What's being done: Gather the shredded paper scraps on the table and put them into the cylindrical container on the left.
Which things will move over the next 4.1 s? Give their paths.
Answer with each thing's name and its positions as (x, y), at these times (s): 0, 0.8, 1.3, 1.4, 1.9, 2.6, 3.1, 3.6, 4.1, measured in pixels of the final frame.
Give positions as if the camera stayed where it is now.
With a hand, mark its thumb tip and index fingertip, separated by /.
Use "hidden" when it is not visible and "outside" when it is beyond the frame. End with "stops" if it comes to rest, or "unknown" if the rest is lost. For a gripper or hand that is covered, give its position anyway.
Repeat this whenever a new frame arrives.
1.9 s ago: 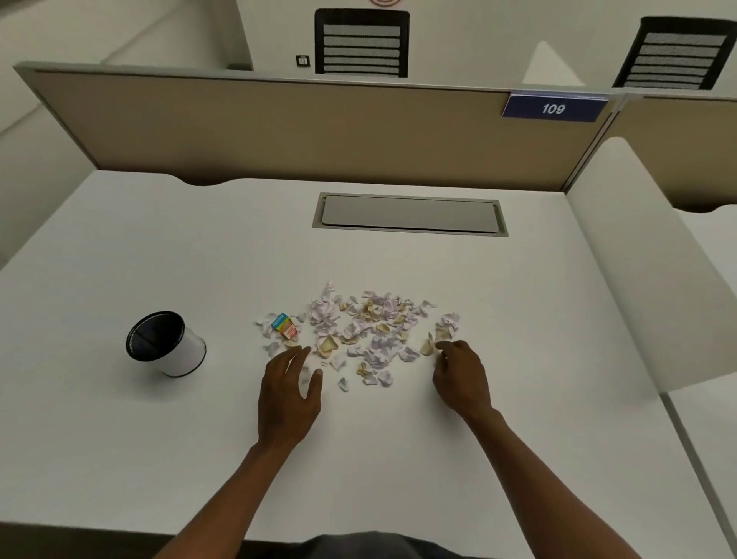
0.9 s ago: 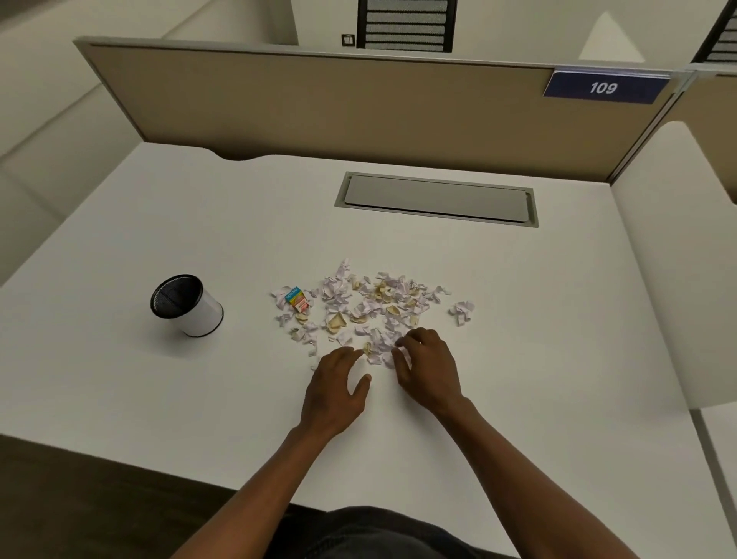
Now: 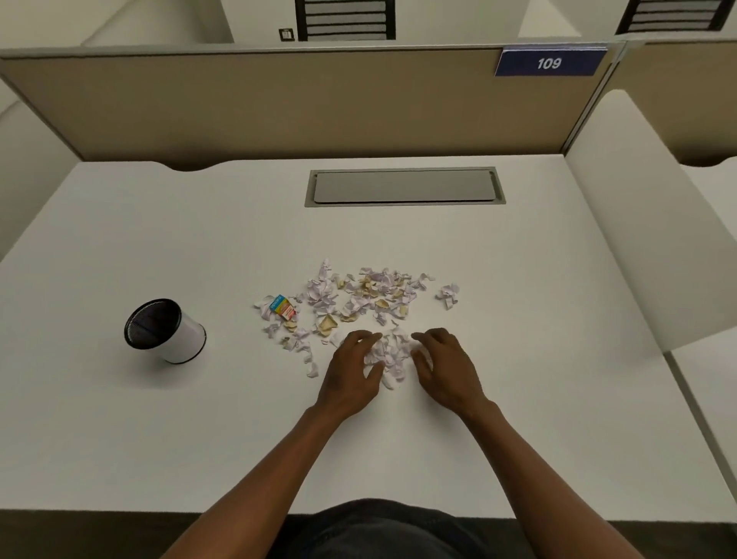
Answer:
bunch of white paper scraps: (391, 353) (389, 358) (387, 357) (384, 357) (344, 339) (169, 309) (137, 313) (149, 334) (149, 334)
left hand: (382, 363)/(379, 335) (385, 392)/(368, 329) (387, 377)/(382, 336) (383, 374)/(380, 341) (344, 353)/(339, 327) (171, 320)/(158, 302) (151, 322)/(143, 318) (137, 327)/(133, 310) (254, 352)/(253, 336)
right hand: (416, 352)/(415, 336) (402, 391)/(425, 328) (384, 376)/(387, 340) (381, 374)/(384, 345) (346, 355)/(344, 334) (185, 328)/(176, 310) (143, 330)/(152, 304) (159, 305)/(151, 297) (320, 325)/(317, 318)

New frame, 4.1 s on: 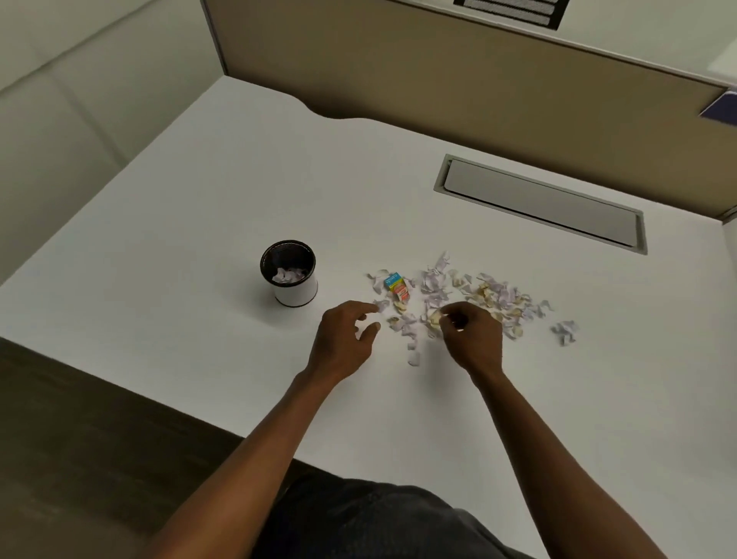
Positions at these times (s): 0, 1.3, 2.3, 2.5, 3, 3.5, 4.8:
bunch of white and yellow paper scraps: (419, 328) (412, 341) (421, 365) (423, 365) (423, 368) (417, 368) (327, 265)
left hand: (376, 324)/(377, 309) (391, 330)/(391, 304) (404, 365)/(412, 339) (392, 358)/(395, 331) (421, 396)/(404, 336) (412, 388)/(408, 340) (322, 268)/(323, 255)
right hand: (443, 320)/(440, 312) (435, 335)/(418, 303) (439, 356)/(424, 335) (459, 354)/(444, 330) (428, 392)/(451, 332) (415, 396)/(420, 343) (323, 279)/(327, 269)

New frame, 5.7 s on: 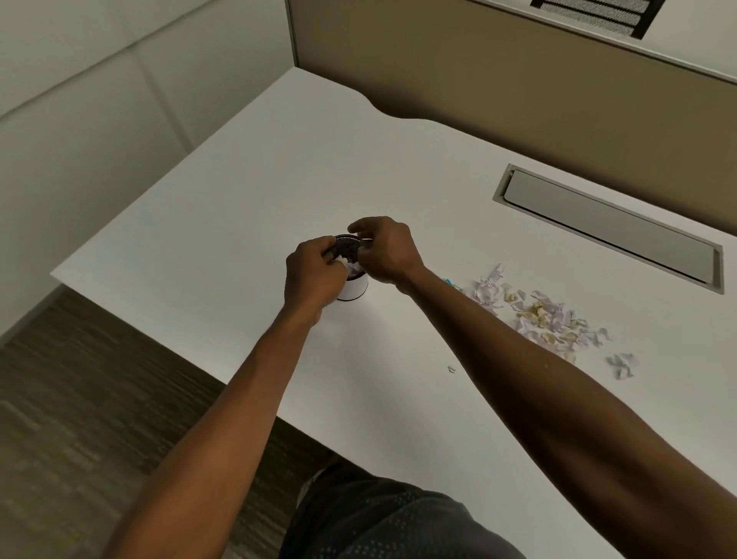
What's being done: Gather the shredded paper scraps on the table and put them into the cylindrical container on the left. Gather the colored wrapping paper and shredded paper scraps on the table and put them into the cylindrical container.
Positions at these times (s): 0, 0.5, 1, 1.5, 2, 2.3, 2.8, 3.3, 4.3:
colored wrapper with paper scraps: (446, 294) (446, 294) (446, 294) (445, 293) (427, 309) (437, 322) (446, 340) (444, 346) (443, 356)
left hand: (334, 261)/(345, 243) (400, 329)/(402, 307) (404, 343)/(399, 316) (405, 343)/(400, 317) (407, 316)/(408, 295) (430, 291)/(436, 263) (444, 315)/(455, 294) (430, 324)/(439, 305) (438, 387)/(424, 321)
right hand: (366, 250)/(356, 231) (473, 320)/(461, 309) (449, 353)/(443, 345) (444, 321)/(446, 311) (432, 322)/(430, 307) (461, 306)/(459, 286) (474, 331)/(467, 318) (475, 337)/(468, 314) (446, 400)/(470, 317)

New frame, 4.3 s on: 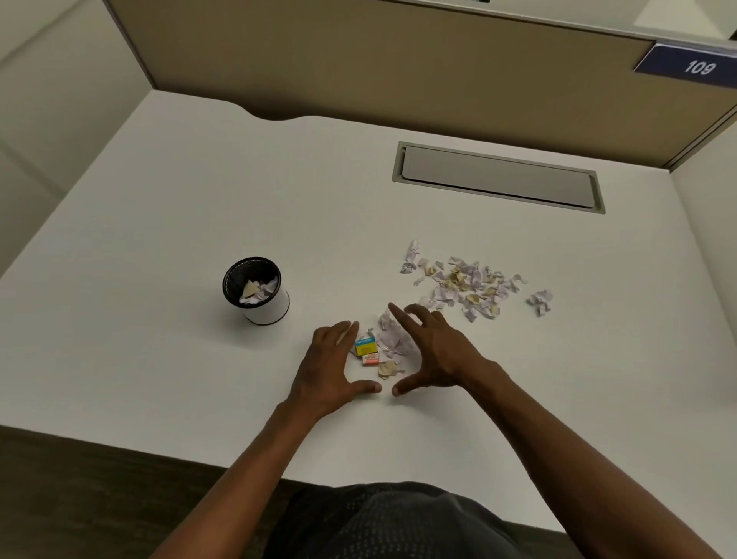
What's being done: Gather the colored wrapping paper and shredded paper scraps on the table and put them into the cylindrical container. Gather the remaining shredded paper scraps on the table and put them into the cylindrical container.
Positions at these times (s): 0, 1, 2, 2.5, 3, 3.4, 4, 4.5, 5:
colored wrapper with paper scraps: (379, 348) (373, 342) (257, 265) (255, 274) (256, 285) stops
bunch of white and yellow paper scraps: hidden hidden hidden hidden hidden (440, 304) (438, 306) (430, 321) (449, 328)
left hand: (382, 380)/(354, 320) (362, 352)/(366, 332) (250, 276)/(244, 259) (247, 290)/(241, 269) (260, 296)/(249, 276) (344, 327)/(343, 309) (383, 331)/(384, 312) (424, 296)/(439, 269) (422, 329)/(436, 305)
right hand: (391, 391)/(394, 302) (368, 351)/(369, 335) (257, 284)/(256, 270) (261, 278)/(245, 249) (306, 270)/(298, 262) (369, 349)/(366, 346) (426, 328)/(422, 307) (476, 323)/(478, 299) (475, 323)/(471, 297)

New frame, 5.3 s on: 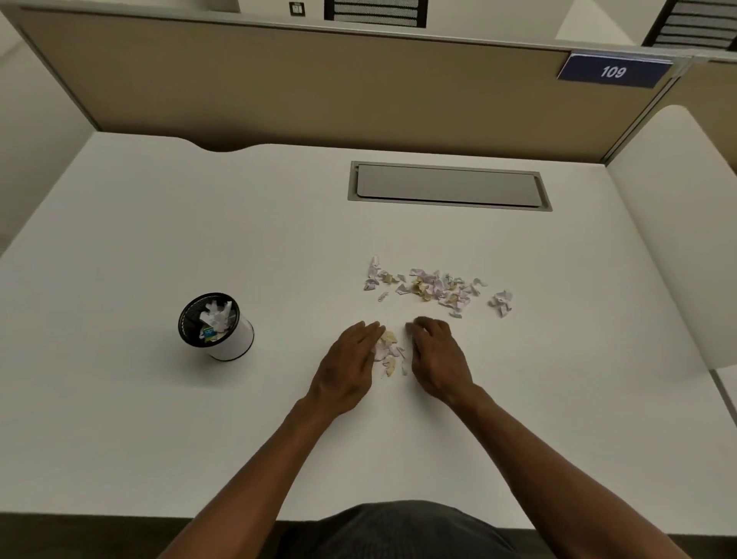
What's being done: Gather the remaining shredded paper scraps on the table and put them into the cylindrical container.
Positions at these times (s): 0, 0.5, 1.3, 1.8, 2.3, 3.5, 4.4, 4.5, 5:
bunch of white and yellow paper scraps: (391, 349) (392, 355) (375, 360) (376, 361) (368, 359) (200, 310) (214, 318) stops
left hand: (367, 349)/(378, 324) (354, 354)/(348, 328) (372, 383)/(356, 350) (379, 378)/(367, 331) (365, 367)/(367, 356) (203, 317)/(198, 313) (204, 326)/(203, 305) (219, 328)/(214, 308) (381, 385)/(366, 348)
right hand: (416, 343)/(413, 324) (430, 368)/(427, 336) (384, 356)/(388, 331) (376, 387)/(379, 340) (374, 360)/(370, 352) (210, 314)/(214, 307) (286, 299)/(278, 296) (340, 307)/(331, 303) (461, 357)/(458, 348)

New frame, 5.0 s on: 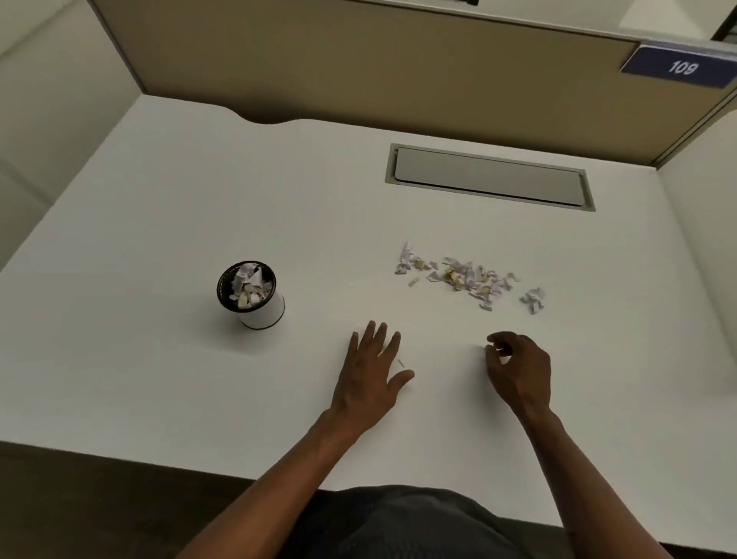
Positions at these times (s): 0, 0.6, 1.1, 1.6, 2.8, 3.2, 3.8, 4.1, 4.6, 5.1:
bunch of white and yellow paper scraps: (449, 277) (449, 277) (449, 277) (441, 277) (424, 318) (441, 328) (431, 339) (426, 341) (420, 333) (364, 289)
left hand: (409, 368)/(396, 331) (447, 351)/(433, 309) (390, 325)/(380, 296) (415, 283)/(406, 254) (386, 326)/(389, 305) (423, 328)/(423, 304) (416, 369)/(404, 315) (415, 356)/(419, 330) (410, 344)/(412, 329) (351, 303)/(350, 285)
right hand: (490, 350)/(488, 340) (504, 318)/(499, 293) (469, 335)/(453, 319) (457, 320)/(450, 299) (447, 322)/(433, 308) (452, 330)/(451, 312) (442, 373)/(444, 315) (425, 363)/(422, 321) (416, 345)/(416, 334) (362, 307)/(358, 295)

